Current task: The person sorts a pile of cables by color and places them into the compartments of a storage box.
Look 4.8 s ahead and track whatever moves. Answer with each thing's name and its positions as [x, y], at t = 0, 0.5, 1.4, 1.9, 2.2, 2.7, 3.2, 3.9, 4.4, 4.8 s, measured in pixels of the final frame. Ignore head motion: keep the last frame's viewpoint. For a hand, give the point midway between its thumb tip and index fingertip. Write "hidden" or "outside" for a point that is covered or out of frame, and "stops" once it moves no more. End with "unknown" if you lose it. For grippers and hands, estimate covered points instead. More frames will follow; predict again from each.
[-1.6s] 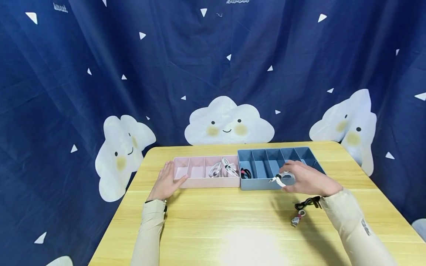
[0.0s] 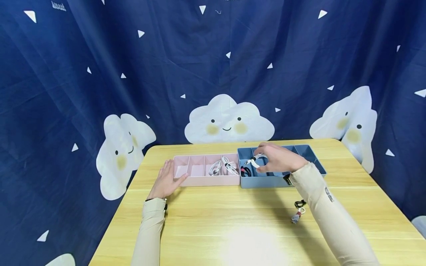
white coiled cable with black tie: [257, 160] [251, 159] [239, 156] [229, 154] [221, 155] [215, 156] [209, 158] [203, 160] [200, 162] [199, 163]
right hand: [254, 164] [247, 163] [236, 158] [226, 157] [219, 158] [214, 160] [207, 161] [203, 163] [200, 164] [199, 165]

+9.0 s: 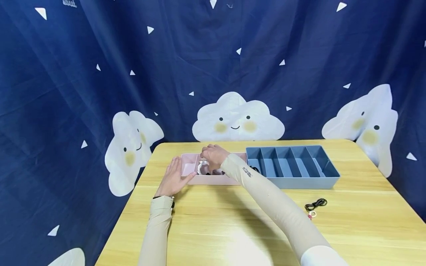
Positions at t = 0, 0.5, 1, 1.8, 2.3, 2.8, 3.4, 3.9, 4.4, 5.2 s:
right hand: [203, 164] [209, 161] [217, 158] [235, 154] [252, 154] [269, 157] [290, 164] [304, 173] [311, 182] [316, 195]

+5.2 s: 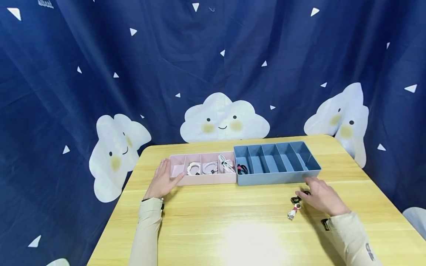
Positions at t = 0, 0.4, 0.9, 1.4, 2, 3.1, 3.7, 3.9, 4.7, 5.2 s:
black bundled cable: [300, 197] [300, 197] [302, 196] [302, 196] [302, 196] [305, 193] [307, 190] [307, 189] [309, 186] [309, 183]
right hand: [300, 188] [300, 193] [298, 201] [298, 202] [298, 202] [301, 195] [298, 187] [299, 189] [302, 188] [301, 184]

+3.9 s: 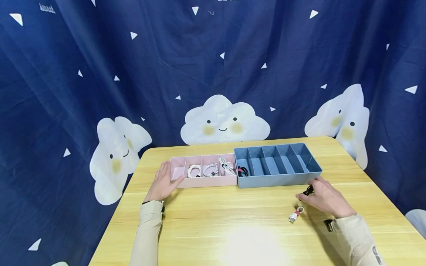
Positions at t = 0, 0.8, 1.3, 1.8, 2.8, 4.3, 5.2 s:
black bundled cable: [307, 191] [309, 188] [309, 184] [307, 179] [301, 171] [285, 161] [276, 158]
right hand: [300, 191] [303, 190] [302, 186] [301, 180] [295, 172] [281, 163] [272, 159]

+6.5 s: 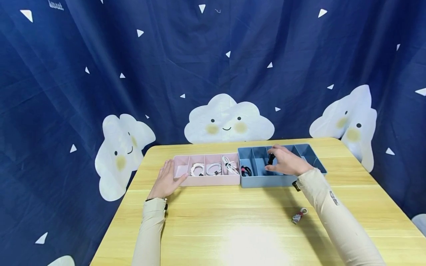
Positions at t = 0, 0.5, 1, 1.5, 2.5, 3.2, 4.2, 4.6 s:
black bundled cable: [270, 160] [268, 160] [267, 160] [266, 162] [264, 164] [263, 165] [261, 171] [261, 171]

